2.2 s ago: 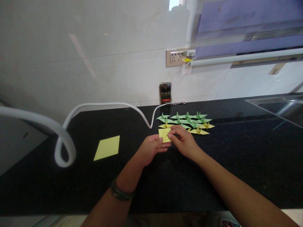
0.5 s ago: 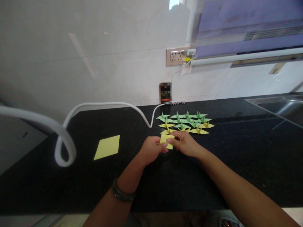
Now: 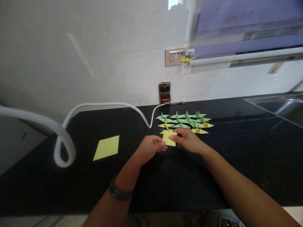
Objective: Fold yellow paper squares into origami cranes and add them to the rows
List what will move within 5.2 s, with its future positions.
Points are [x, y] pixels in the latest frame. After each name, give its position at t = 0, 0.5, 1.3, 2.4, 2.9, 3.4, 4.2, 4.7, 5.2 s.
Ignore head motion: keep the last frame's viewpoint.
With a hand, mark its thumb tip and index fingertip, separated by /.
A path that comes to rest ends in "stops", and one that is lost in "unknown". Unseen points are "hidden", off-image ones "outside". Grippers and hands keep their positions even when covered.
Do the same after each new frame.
folded yellow origami paper: [169, 139] [169, 138] [169, 140] [163, 133] [163, 134] [164, 134] stops
left hand: [167, 143]/[167, 144] [167, 142]/[166, 144] [166, 142]/[165, 144] [160, 134]/[162, 135] [165, 139]/[167, 135] [165, 138]/[168, 138] [166, 141]/[167, 142] stops
right hand: [171, 138]/[173, 141] [169, 142]/[168, 137] [170, 138]/[169, 140] [168, 139]/[165, 138] [170, 135]/[168, 136] [170, 135]/[168, 136] [170, 136]/[167, 138] [168, 138]/[169, 124] [168, 138]/[168, 127]

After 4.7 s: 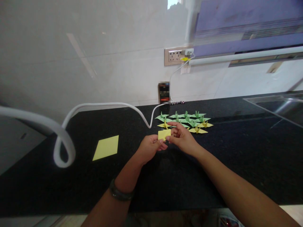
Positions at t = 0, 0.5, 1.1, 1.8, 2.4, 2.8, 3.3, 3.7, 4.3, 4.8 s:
folded yellow origami paper: [164, 134] [165, 134] [166, 132] [164, 132] [164, 140] [164, 140] [162, 140] stops
left hand: [165, 140]/[167, 142] [167, 141]/[168, 141] [164, 138]/[165, 139] [156, 131]/[158, 132] [161, 134]/[165, 136] stops
right hand: [168, 138]/[168, 124] [168, 138]/[167, 127] [169, 135]/[169, 126] [163, 139]/[163, 143] [166, 136]/[165, 135] [168, 137]/[164, 134] [167, 141]/[161, 137] [167, 141]/[161, 139] [165, 144]/[162, 143] [164, 140]/[166, 142]

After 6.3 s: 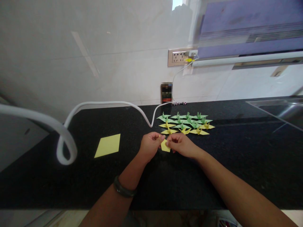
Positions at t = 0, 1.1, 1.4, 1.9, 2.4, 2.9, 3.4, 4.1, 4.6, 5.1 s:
folded yellow origami paper: [165, 145] [164, 135] [164, 137] [165, 143] [167, 133] [165, 136] [166, 138] [167, 137] [167, 142] [167, 143]
right hand: [166, 143]/[168, 147] [168, 136]/[167, 138] [168, 136]/[167, 140] [167, 138]/[167, 141] [169, 135]/[169, 133] [168, 137]/[166, 132] [168, 137]/[168, 136] [170, 135]/[170, 135] [170, 138]/[166, 137] [169, 138]/[166, 138]

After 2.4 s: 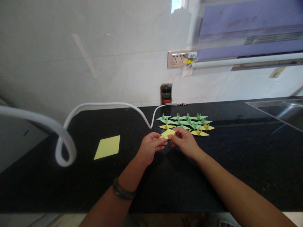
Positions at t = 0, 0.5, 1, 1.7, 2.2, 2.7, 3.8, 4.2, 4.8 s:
folded yellow origami paper: [167, 134] [165, 137] [166, 139] [167, 138] [167, 143] [167, 144] [168, 146] [164, 136] [167, 140]
left hand: [165, 139]/[162, 137] [164, 137]/[162, 137] [166, 138]/[165, 138] [167, 139]/[164, 138] [167, 140]/[169, 141] [166, 141]/[168, 142] [166, 142]/[168, 142] [163, 136]/[162, 136] [166, 139]/[164, 135]
right hand: [169, 136]/[169, 135] [168, 138]/[166, 133] [168, 138]/[168, 137] [170, 136]/[170, 136] [170, 139]/[166, 138] [170, 139]/[166, 139] [169, 138]/[169, 142] [168, 137]/[169, 139] [168, 138]/[167, 136]

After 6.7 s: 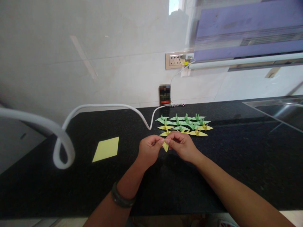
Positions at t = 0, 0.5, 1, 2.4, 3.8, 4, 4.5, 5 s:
left hand: [164, 141]/[165, 142] [168, 143]/[169, 145] [168, 144]/[169, 147] [167, 144]/[168, 146] [165, 140]/[163, 138] [164, 140]/[162, 138] [164, 141]/[162, 140] [164, 139]/[165, 141]

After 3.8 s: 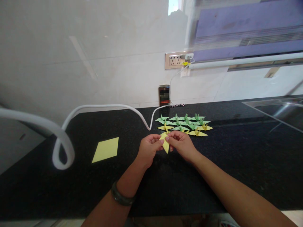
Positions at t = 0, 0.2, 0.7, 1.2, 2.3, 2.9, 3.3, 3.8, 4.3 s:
left hand: [164, 140]/[163, 138] [164, 140]/[162, 138] [164, 141]/[162, 140] [164, 139]/[165, 141] [163, 140]/[164, 142] [163, 138]/[163, 142] [168, 142]/[167, 143] [161, 138]/[161, 139] [160, 136]/[161, 138]

